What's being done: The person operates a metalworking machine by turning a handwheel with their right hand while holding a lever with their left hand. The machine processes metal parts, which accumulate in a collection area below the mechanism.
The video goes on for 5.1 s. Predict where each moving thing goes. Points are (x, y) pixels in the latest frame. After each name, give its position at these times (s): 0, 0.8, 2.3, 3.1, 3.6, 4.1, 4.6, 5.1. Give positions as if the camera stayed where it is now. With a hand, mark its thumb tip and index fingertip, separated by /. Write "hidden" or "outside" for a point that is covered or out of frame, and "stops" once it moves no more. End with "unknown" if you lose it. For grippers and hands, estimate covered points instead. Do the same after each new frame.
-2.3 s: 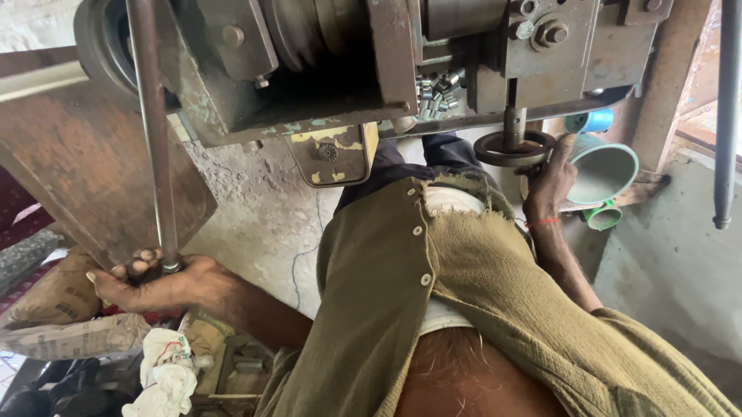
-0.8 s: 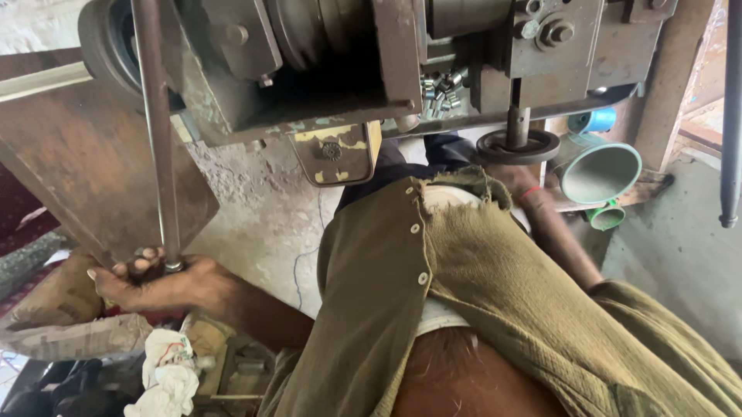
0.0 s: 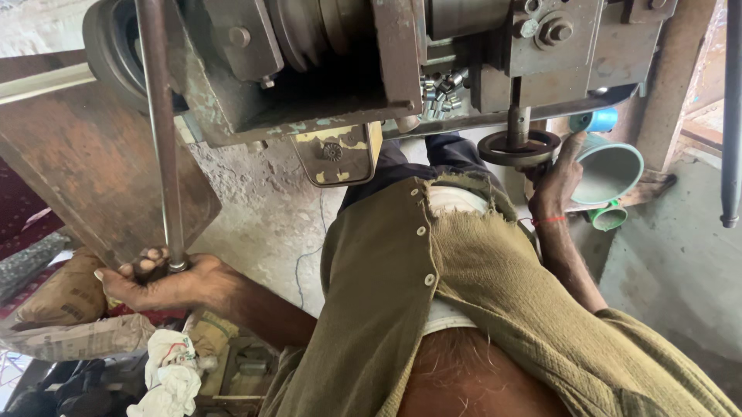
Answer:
right hand: (586, 138)/(538, 145) (542, 158)/(533, 155) (591, 134)/(546, 146) (537, 154)/(527, 160) (502, 152)/(499, 150) (492, 165)/(491, 157) (593, 138)/(549, 147) (537, 154)/(517, 165)

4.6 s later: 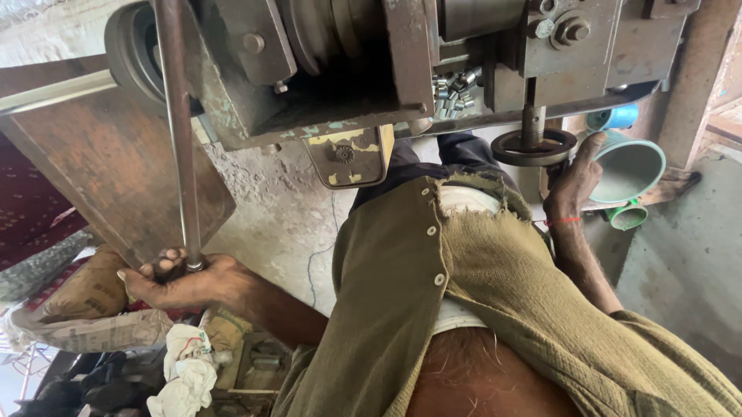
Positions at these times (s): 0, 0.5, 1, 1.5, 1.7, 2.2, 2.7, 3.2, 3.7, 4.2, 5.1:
right hand: (607, 137)/(561, 146) (548, 153)/(528, 164) (512, 181)/(506, 176) (510, 176)/(501, 166) (532, 147)/(533, 140) (600, 135)/(548, 137) (529, 158)/(524, 165) (504, 169)/(493, 162) (524, 166)/(511, 163) (585, 136)/(544, 134) (491, 157)/(498, 159)

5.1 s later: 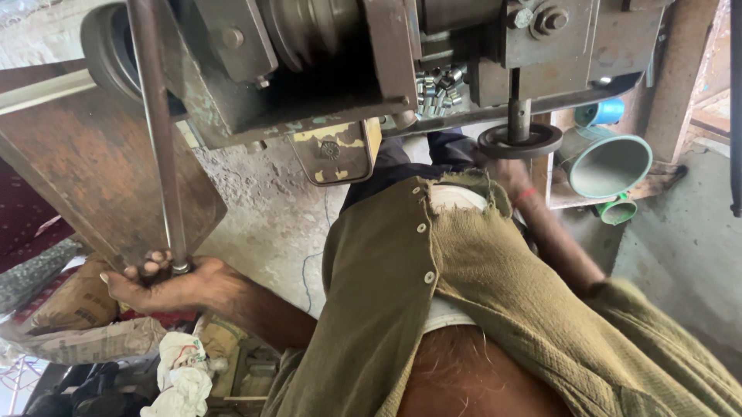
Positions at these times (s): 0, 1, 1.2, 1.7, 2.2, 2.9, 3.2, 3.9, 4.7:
right hand: (482, 152)/(490, 155) (527, 147)/(525, 131) (508, 152)/(504, 149) (593, 125)/(540, 135) (501, 141)/(497, 163) (483, 153)/(478, 145) (506, 178)/(498, 180) (539, 153)/(535, 138) (594, 129)/(543, 139)

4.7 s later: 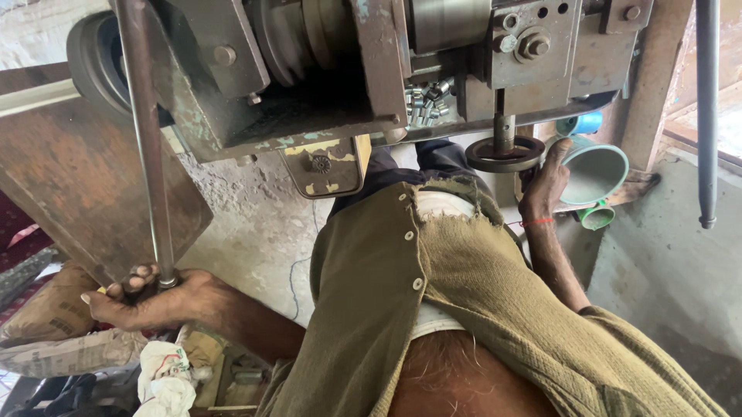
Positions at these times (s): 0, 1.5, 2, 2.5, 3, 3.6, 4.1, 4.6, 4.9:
right hand: (573, 142)/(526, 151) (493, 176)/(486, 164) (542, 148)/(508, 152) (573, 136)/(528, 157) (523, 161)/(517, 155) (467, 164)/(465, 153) (486, 166)/(482, 163) (573, 141)/(527, 154) (520, 160)/(509, 162)

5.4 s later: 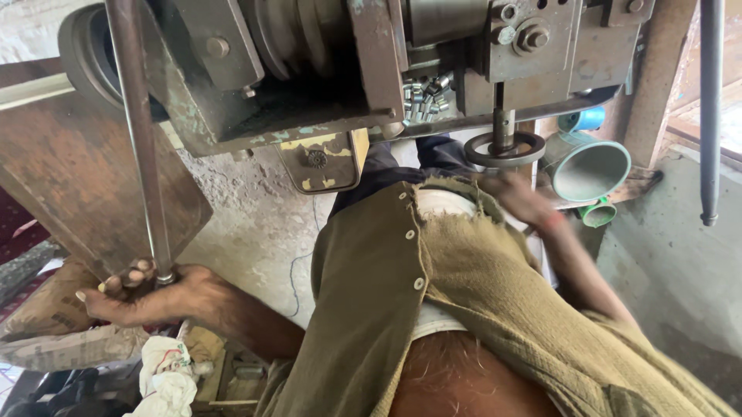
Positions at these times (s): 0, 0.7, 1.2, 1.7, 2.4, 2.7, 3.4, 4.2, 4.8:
left hand: (76, 301)/(111, 290) (77, 299)/(114, 289) (81, 298)/(114, 287) (81, 297)/(115, 289) (98, 299)/(127, 288) (79, 296)/(113, 289) (79, 297)/(114, 287) (79, 294)/(108, 285) (74, 292)/(109, 284)
right hand: (491, 175)/(481, 164) (508, 153)/(504, 143) (577, 138)/(526, 142) (534, 148)/(508, 161) (493, 156)/(484, 153) (480, 173)/(468, 166) (574, 135)/(525, 138) (529, 166)/(520, 176) (476, 171)/(475, 168)

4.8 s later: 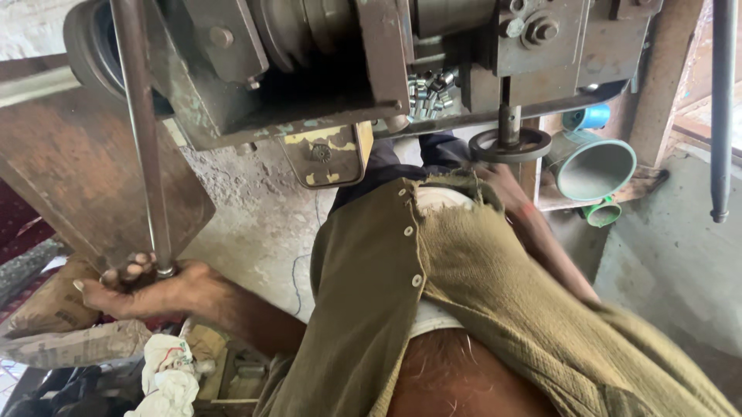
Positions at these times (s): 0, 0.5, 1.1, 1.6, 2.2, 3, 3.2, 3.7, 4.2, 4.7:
right hand: (477, 169)/(476, 167) (535, 145)/(511, 152) (543, 146)/(512, 161) (511, 181)/(499, 180) (519, 175)/(506, 168) (580, 134)/(529, 137) (563, 138)/(523, 156) (530, 169)/(521, 169) (480, 163)/(472, 153) (494, 156)/(487, 170)

